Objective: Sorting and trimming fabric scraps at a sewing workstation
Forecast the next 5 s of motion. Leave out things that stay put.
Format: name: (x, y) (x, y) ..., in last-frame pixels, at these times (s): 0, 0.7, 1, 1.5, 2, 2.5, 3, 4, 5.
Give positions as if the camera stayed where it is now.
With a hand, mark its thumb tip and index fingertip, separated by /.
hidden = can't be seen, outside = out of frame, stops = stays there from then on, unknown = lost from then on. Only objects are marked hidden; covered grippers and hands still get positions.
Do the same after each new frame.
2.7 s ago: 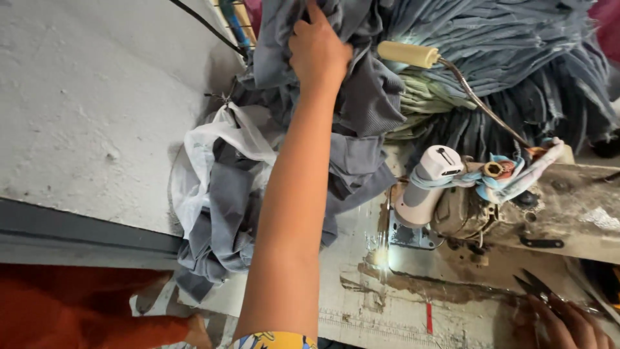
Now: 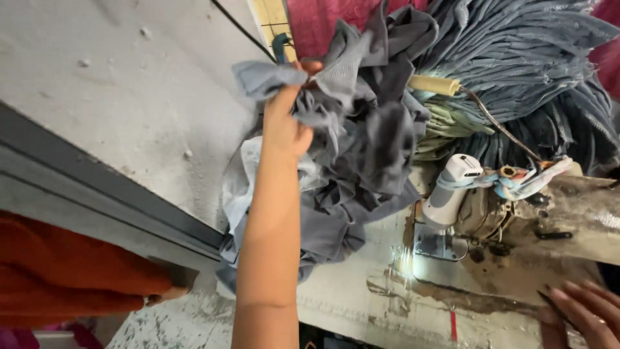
black thread snips: (556, 306) (556, 306) (556, 306) (556, 306) (556, 306) (575, 313) (554, 305) outside (443, 347)
chain of grey ribbed fabric pieces: (315, 80) (351, 247) (374, 267) (436, 327) (452, 312) (436, 305) (424, 304) (413, 340) (398, 325)
heap of grey fabric pieces: (368, 121) (358, 203) stops
left hand: (297, 69)/(315, 69) (348, 211)/(366, 210) (375, 234)/(384, 226) (354, 285)/(352, 289) (382, 290)/(396, 282) (383, 286)/(383, 269) (358, 307)/(350, 294) (367, 334)/(363, 329) (365, 340)/(379, 331)
right hand: (547, 303)/(555, 287) (449, 321)/(448, 308) (376, 328)/(409, 295) (531, 345)/outside outside (583, 334)/(589, 308) (544, 319)/(548, 294) outside outside

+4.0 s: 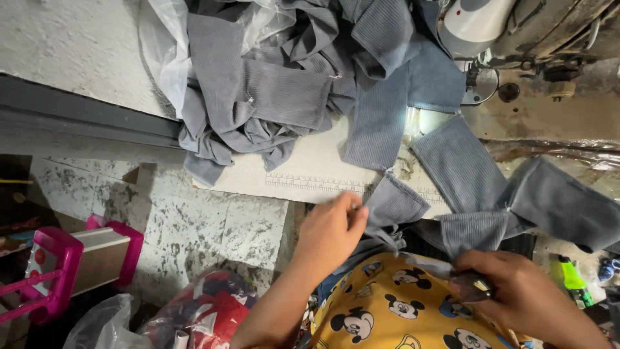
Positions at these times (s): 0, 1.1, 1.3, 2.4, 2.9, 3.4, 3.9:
black thread snips: (472, 286) (456, 221) (450, 246) (410, 307) (411, 304) (460, 228) (420, 286)
chain of grey ribbed fabric pieces: (417, 208) (400, 199) (413, 198) (392, 212) (390, 184) (400, 194) (400, 212)
left hand: (365, 211)/(360, 206) (362, 219)/(378, 208) (373, 196)/(391, 206) (381, 171)/(378, 176) (364, 163)/(360, 169) (367, 207)/(377, 201) (430, 183)/(410, 150)
right hand: (454, 290)/(453, 274) (432, 223)/(435, 226) (415, 254)/(418, 248) (401, 300)/(405, 298) (397, 299)/(402, 301) (442, 246)/(444, 223) (393, 281)/(391, 269)

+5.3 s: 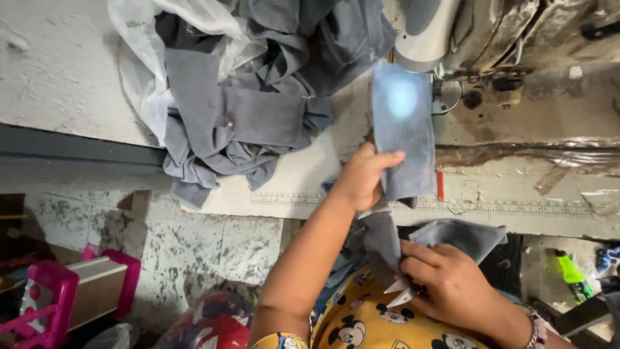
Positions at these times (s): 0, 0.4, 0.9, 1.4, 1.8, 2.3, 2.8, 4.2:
black thread snips: (407, 290) (406, 291) (467, 259) (510, 227) (557, 241) (542, 234) (528, 249) (433, 287)
chain of grey ribbed fabric pieces: (399, 170) (400, 170) (400, 192) (442, 212) (437, 183) (428, 176) (456, 217) (412, 198)
left hand: (403, 153)/(408, 148) (391, 153)/(403, 150) (395, 207)/(412, 202) (396, 179)/(392, 161) (393, 148)/(381, 161) (382, 169)/(365, 181) (424, 209)/(372, 165) (409, 227)/(417, 199)
right hand: (408, 288)/(403, 269) (407, 297)/(403, 270) (436, 248)/(443, 236) (463, 243)/(459, 231) (520, 263)/(506, 249) (507, 249)/(500, 236) (491, 261)/(482, 246) (431, 282)/(421, 250)

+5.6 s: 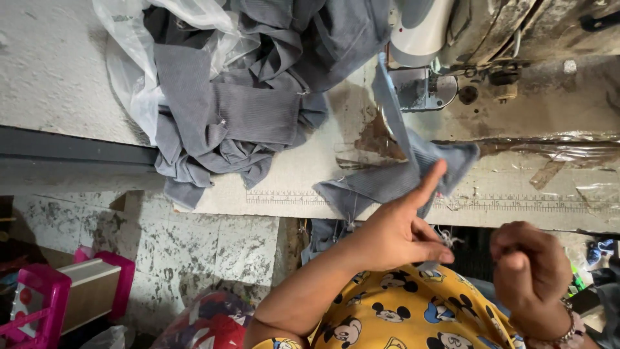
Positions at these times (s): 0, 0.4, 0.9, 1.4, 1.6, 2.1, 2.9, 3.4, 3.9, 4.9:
black thread snips: hidden (518, 274) (440, 218) (502, 211) (478, 212) (526, 202) (567, 222) (593, 235) (593, 236) (460, 250)
chain of grey ribbed fabric pieces: (412, 179) (397, 186) (421, 215) (426, 225) (439, 229) (447, 234) (482, 202) (466, 226) (463, 238) (419, 244)
left hand: (452, 263)/(442, 158) (413, 210)/(425, 183) (411, 220)/(416, 202) (397, 195)/(392, 196) (406, 205)/(400, 205) (420, 273)/(409, 247) (380, 225)/(391, 224) (368, 203)/(368, 203) (359, 225)/(376, 229) (393, 250)/(390, 224)
right hand: (499, 257)/(504, 241) (505, 290)/(505, 261) (432, 237)/(432, 183) (464, 221)/(454, 196) (485, 224)/(435, 194) (485, 220)/(483, 206) (580, 220)/(584, 215) (556, 234)/(539, 234) (547, 254)/(533, 242) (457, 260)/(446, 225)

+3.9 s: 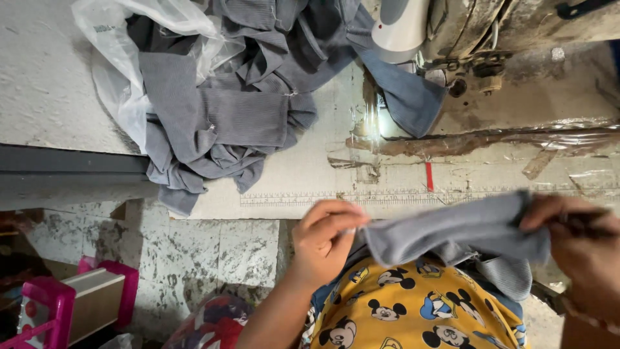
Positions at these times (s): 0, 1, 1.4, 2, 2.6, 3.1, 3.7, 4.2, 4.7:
black thread snips: (586, 223) (457, 242) hidden hidden (535, 200) (509, 193) (504, 191) (506, 191) (510, 195)
chain of grey ribbed fabric pieces: (453, 231) (415, 239) (359, 237) stops
heap of grey fabric pieces: (286, 47) (286, 47) (286, 47) outside outside outside outside outside outside
left hand: (351, 223)/(368, 226) (390, 246)/(386, 220) (379, 208)/(392, 187) outside outside outside outside outside outside
right hand: (542, 243)/(527, 231) (454, 253)/(442, 218) (428, 245)/(423, 225) (482, 230)/(472, 202) (508, 205)/(503, 173) (500, 200)/(501, 162) (498, 197)/(498, 159) (501, 199)/(500, 163) (505, 205)/(504, 164)

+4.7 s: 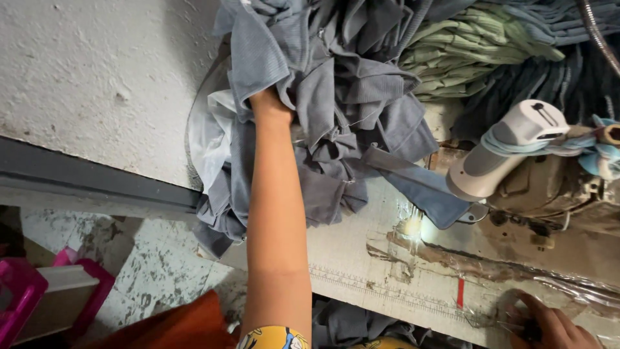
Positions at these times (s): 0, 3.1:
heap of grey fabric pieces: (329, 78) (311, 97)
left hand: (291, 83)/(295, 83) (334, 86)/(347, 64)

